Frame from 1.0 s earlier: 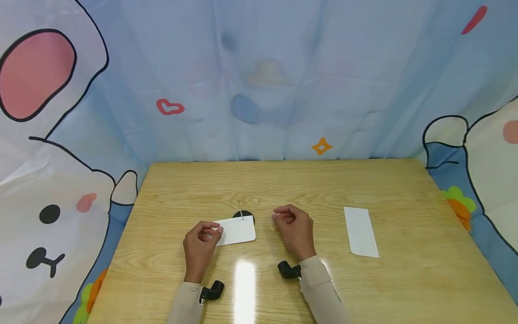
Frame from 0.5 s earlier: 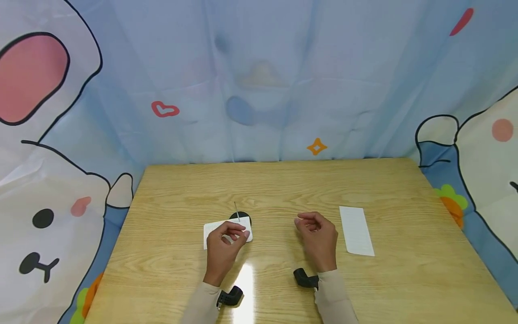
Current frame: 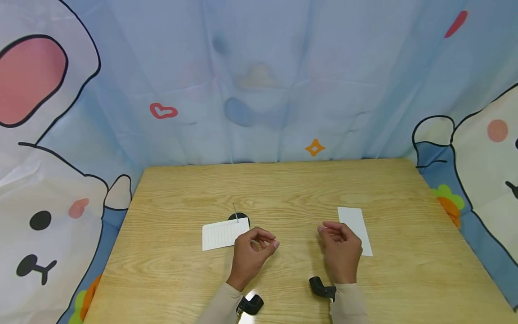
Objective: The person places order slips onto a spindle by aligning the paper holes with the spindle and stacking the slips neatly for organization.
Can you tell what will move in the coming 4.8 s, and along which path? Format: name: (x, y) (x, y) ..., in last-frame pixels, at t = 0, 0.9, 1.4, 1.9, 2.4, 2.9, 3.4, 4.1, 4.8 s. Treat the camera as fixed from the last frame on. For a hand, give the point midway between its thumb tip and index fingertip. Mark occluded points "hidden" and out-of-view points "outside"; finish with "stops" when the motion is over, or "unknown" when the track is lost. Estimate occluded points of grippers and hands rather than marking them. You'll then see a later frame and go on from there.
left hand: (291, 237) (330, 231) (344, 222) (353, 217) (362, 212) (367, 212) stops
right hand: (333, 222) (366, 236) (374, 243) (375, 247) (375, 250) (377, 251) (377, 250) (374, 249) (379, 245)

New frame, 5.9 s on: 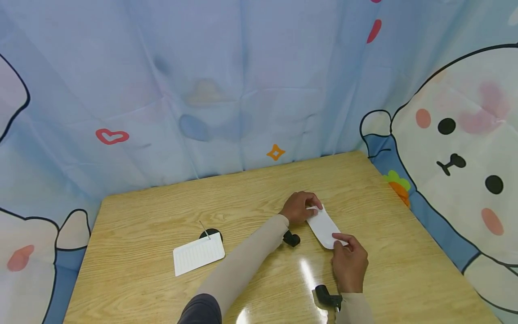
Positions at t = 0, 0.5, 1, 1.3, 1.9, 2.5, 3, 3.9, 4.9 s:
white paper order slip: (325, 228) (326, 228) (323, 227) (323, 226) (318, 226) (307, 221) (297, 221) (271, 211) (236, 206)
left hand: (331, 208) (331, 211) (325, 209) (322, 210) (316, 212) (305, 209) (294, 209) (267, 203) (233, 200)
right hand: (347, 235) (351, 236) (348, 230) (350, 228) (345, 226) (336, 220) (326, 218) (301, 206) (267, 198)

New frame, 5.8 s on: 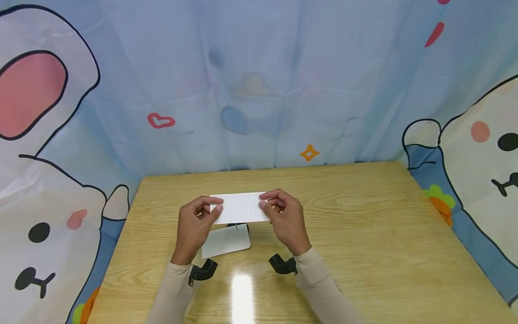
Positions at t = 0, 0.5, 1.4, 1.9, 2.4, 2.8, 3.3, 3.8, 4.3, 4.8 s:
white paper order slip: (240, 208) (227, 215) (219, 221) (217, 220) (218, 222) (220, 226) (222, 232) (224, 235) (225, 240) (225, 241)
left hand: (238, 203) (225, 209) (216, 215) (214, 215) (217, 217) (219, 221) (222, 228) (223, 231) (223, 234) (224, 236)
right hand: (273, 199) (260, 203) (252, 207) (249, 207) (250, 208) (252, 214) (254, 217) (255, 220) (256, 225) (256, 225)

